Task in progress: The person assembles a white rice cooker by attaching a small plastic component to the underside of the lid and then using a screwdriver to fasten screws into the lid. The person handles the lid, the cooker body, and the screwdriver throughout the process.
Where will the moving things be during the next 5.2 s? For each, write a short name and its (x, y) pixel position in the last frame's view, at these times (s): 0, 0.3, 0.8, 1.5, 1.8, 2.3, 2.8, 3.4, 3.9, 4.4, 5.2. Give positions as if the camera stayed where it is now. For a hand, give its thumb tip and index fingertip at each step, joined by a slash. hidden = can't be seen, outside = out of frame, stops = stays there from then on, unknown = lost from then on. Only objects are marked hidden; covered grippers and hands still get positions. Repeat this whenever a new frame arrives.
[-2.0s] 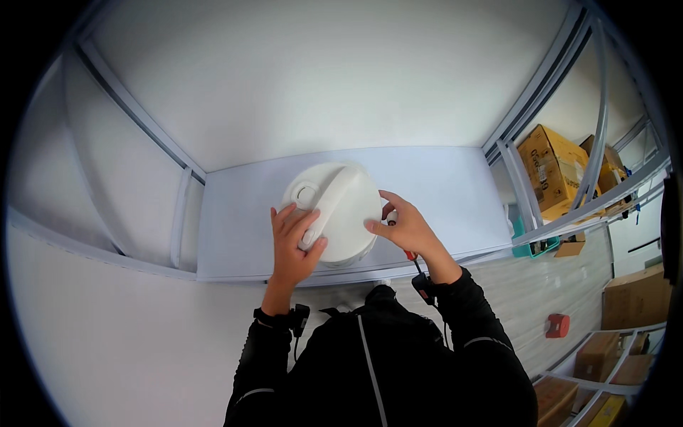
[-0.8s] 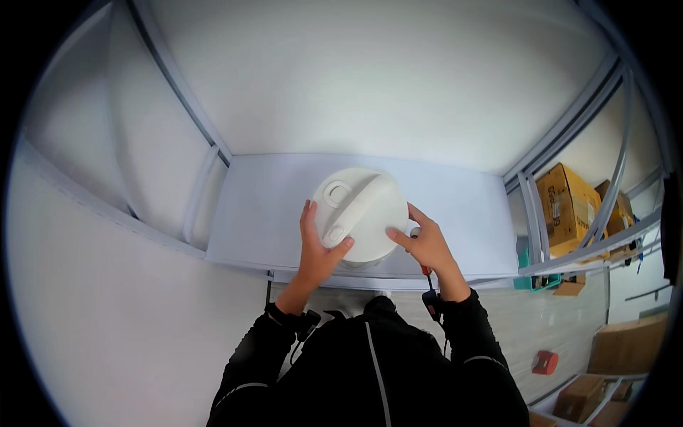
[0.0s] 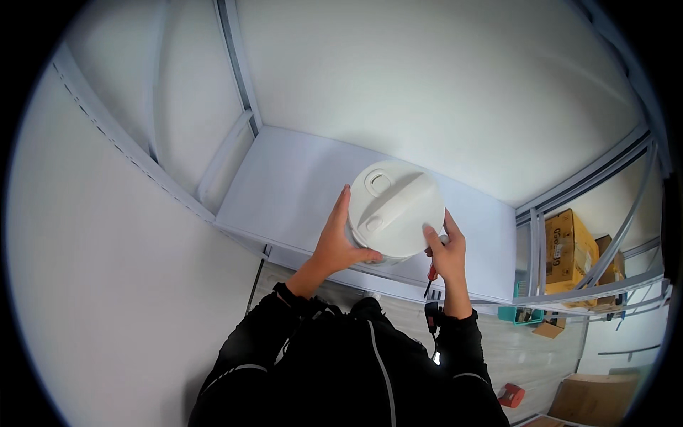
screwdriver with red, black and white handle: (434, 266) (435, 267) (434, 268) (432, 267) (432, 269) (432, 272) (432, 270) (449, 251) (361, 231) (339, 225) (340, 232)
left hand: (381, 257)/(345, 186) (381, 255)/(346, 184) (383, 261)/(346, 190) (376, 246)/(345, 194) (374, 241)/(346, 195) (371, 241)/(347, 195) (356, 194)/(351, 183) (358, 205)/(347, 182) (359, 241)/(355, 224) (361, 245)/(343, 213) (363, 250)/(343, 228)
right hand: (427, 226)/(435, 207) (428, 225)/(434, 207) (427, 227)/(435, 209) (425, 227)/(437, 210) (423, 228)/(437, 213) (421, 227)/(436, 213) (421, 228)/(436, 215) (441, 222)/(451, 213) (394, 221)/(402, 188) (368, 225)/(385, 209) (368, 227)/(378, 218)

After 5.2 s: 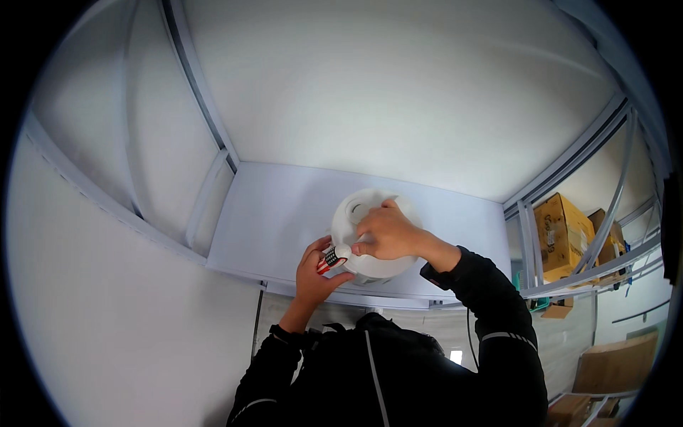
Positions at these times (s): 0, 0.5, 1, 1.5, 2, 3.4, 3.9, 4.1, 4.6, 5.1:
white round rice cooker lid: (375, 232) (376, 227) (416, 191) (431, 181) stops
screwdriver with red, black and white handle: (329, 262) (326, 262) (325, 258) (323, 260) (318, 253) (392, 239) (388, 236) (387, 237) (434, 257) (467, 221)
left hand: (354, 275)/(331, 256) (352, 275)/(329, 255) (340, 265)/(330, 256) (335, 264)/(325, 256) (328, 255)/(319, 250) (369, 272)/(350, 231) (370, 274)/(353, 236) (370, 274)/(353, 237) (370, 273)/(352, 234) (366, 274)/(335, 222)
right hand: (354, 254)/(364, 242) (363, 237)/(370, 230) (424, 156)/(416, 167) (458, 143)/(432, 151) (484, 159)/(464, 151) (383, 242)/(397, 226) (377, 239)/(392, 224) (376, 238)/(391, 223) (424, 256)/(442, 238) (445, 216)/(467, 192)

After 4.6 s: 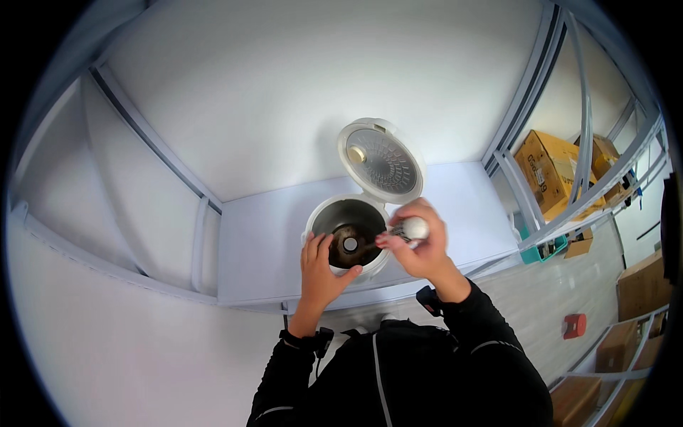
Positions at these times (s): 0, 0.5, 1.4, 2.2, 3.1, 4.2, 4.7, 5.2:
white round rice cooker lid: (381, 161) (380, 162) (344, 229) (345, 229) (345, 232) (347, 230) (343, 229) (388, 224)
white rice cooker body: (348, 235) (348, 235) (365, 273) (366, 272) (354, 232) stops
screwdriver with red, black and white handle: (397, 234) (429, 190) (390, 254) (398, 237) (400, 214) (403, 212) (404, 210) (466, 210)
left hand: (358, 268)/(331, 237) (355, 269)/(311, 231) (341, 274)/(291, 254) (336, 261)/(298, 250) (319, 262)/(305, 256) (331, 253)/(298, 248) (329, 248)/(292, 244) (366, 244)/(313, 223)
right hand: (388, 236)/(398, 213) (406, 192)/(420, 162) (381, 258)/(369, 241) (381, 256)/(374, 223) (382, 220)/(376, 200) (381, 210)/(378, 193) (380, 211)/(374, 188) (445, 222)/(449, 207)

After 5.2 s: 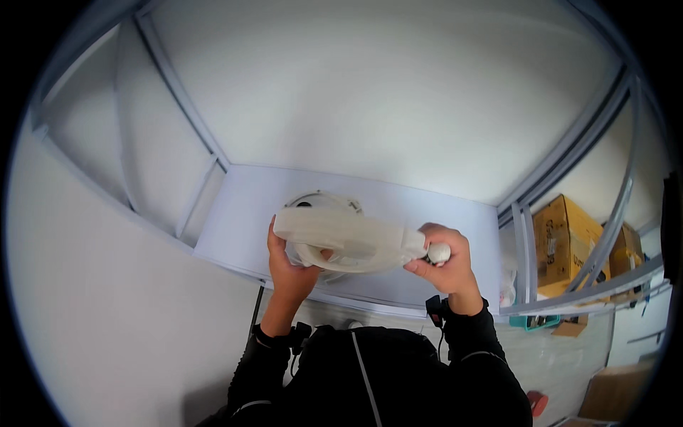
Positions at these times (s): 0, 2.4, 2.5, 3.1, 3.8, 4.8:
white round rice cooker lid: (350, 239) (419, 260) (420, 261) (424, 261) (431, 261) (430, 260)
screwdriver with red, black and white handle: (433, 256) (439, 292) (440, 293) (440, 291) (443, 292) (490, 288)
small round cream plastic component: hidden (403, 260) (404, 260) (408, 261) (417, 258) (457, 272)
left hand: (326, 250)/(281, 212) (406, 269)/(399, 254) (407, 269)/(400, 254) (410, 268)/(411, 248) (427, 263)/(422, 245) (463, 276)/(458, 266)
right hand: (405, 260)/(415, 246) (433, 300)/(433, 288) (433, 301)/(434, 288) (435, 302)/(435, 286) (436, 301)/(435, 284) (480, 287)/(486, 283)

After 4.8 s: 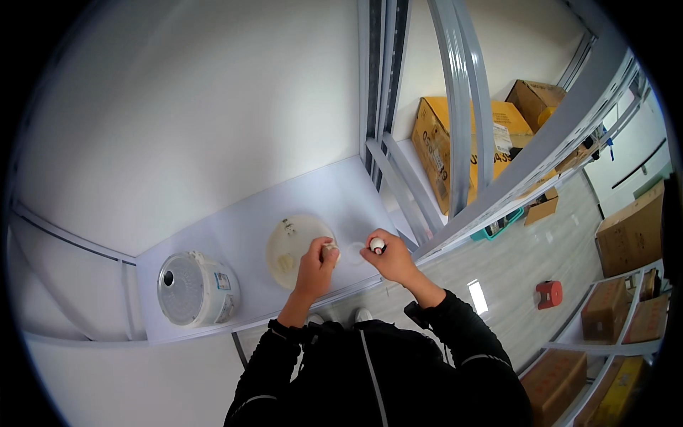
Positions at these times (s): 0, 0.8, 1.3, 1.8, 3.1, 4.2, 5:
screwdriver with red, black and white handle: (377, 248) (389, 257) (412, 268) (417, 277) (373, 260) (320, 269) (330, 267)
small round cream plastic component: (330, 251) (356, 256) (379, 259) (386, 253) hidden (384, 252) (384, 252)
left hand: (336, 252)/(330, 243) (359, 265)/(355, 242) (377, 268)/(380, 248) (385, 261)/(387, 245) (310, 282)/(302, 267) (327, 296)/(320, 270) (324, 293)/(322, 268)
right hand: (362, 253)/(368, 245) (377, 261)/(385, 254) (397, 274)/(405, 268) (402, 282)/(410, 275) (366, 269)/(368, 240) (317, 277)/(323, 258) (334, 270)/(336, 258)

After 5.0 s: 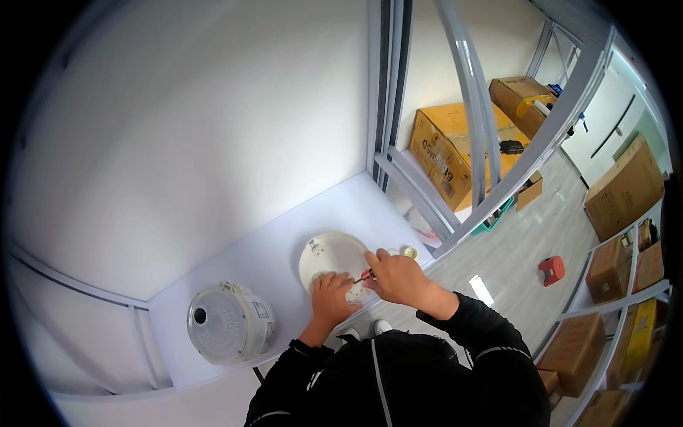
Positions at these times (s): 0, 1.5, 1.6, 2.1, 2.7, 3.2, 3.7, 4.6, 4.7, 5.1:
screwdriver with red, black and white handle: (368, 275) (365, 268) (366, 268) (372, 270) (364, 279) (357, 278) (356, 263) (444, 249) (446, 250) (436, 244)
left hand: (358, 305)/(352, 281) (364, 298)/(353, 277) (364, 294)/(354, 278) (354, 285)/(352, 281) (356, 285)/(351, 280) (353, 284)/(347, 279) (348, 278)/(346, 274) (386, 263)/(388, 259) (387, 263)/(389, 258) (370, 263)/(368, 250)
right hand: (372, 277)/(373, 266) (358, 275)/(360, 253) (363, 271)/(365, 255) (378, 273)/(377, 257) (364, 284)/(357, 268) (359, 282)/(349, 266) (356, 271)/(347, 250) (442, 258)/(452, 236) (445, 259)/(454, 237) (435, 252)/(444, 230)

